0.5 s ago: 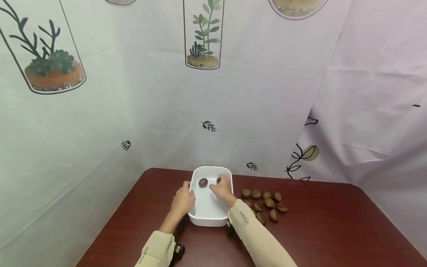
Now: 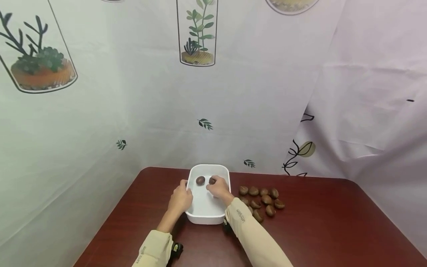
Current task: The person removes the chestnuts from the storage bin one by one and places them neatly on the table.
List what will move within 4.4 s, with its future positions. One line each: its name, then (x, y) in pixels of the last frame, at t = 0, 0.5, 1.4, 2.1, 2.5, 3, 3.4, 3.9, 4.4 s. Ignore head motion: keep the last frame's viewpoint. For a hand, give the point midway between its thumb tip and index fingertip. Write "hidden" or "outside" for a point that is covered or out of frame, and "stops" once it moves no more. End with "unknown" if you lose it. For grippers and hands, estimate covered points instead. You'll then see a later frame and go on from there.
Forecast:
brown chestnut: (212, 181) (210, 184) (207, 183) (211, 178) (257, 196) (279, 217) (280, 218) stops
right hand: (206, 184) (203, 189) (199, 186) (209, 178) (255, 198) (280, 219) (280, 221) (283, 218) (254, 191)

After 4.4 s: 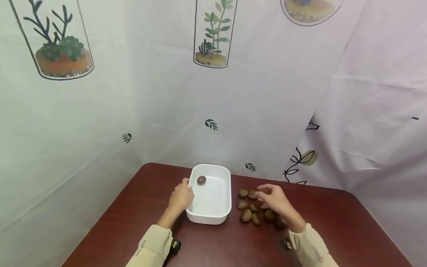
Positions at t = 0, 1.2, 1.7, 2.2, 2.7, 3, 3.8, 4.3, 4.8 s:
brown chestnut: (202, 179) (202, 179) (200, 178) (198, 178) (197, 179) (197, 180) (196, 194) (210, 193) (245, 211)
right hand: (256, 193) (202, 182) (199, 182) (194, 184) (193, 184) (194, 184) (188, 195) (205, 192) (242, 210)

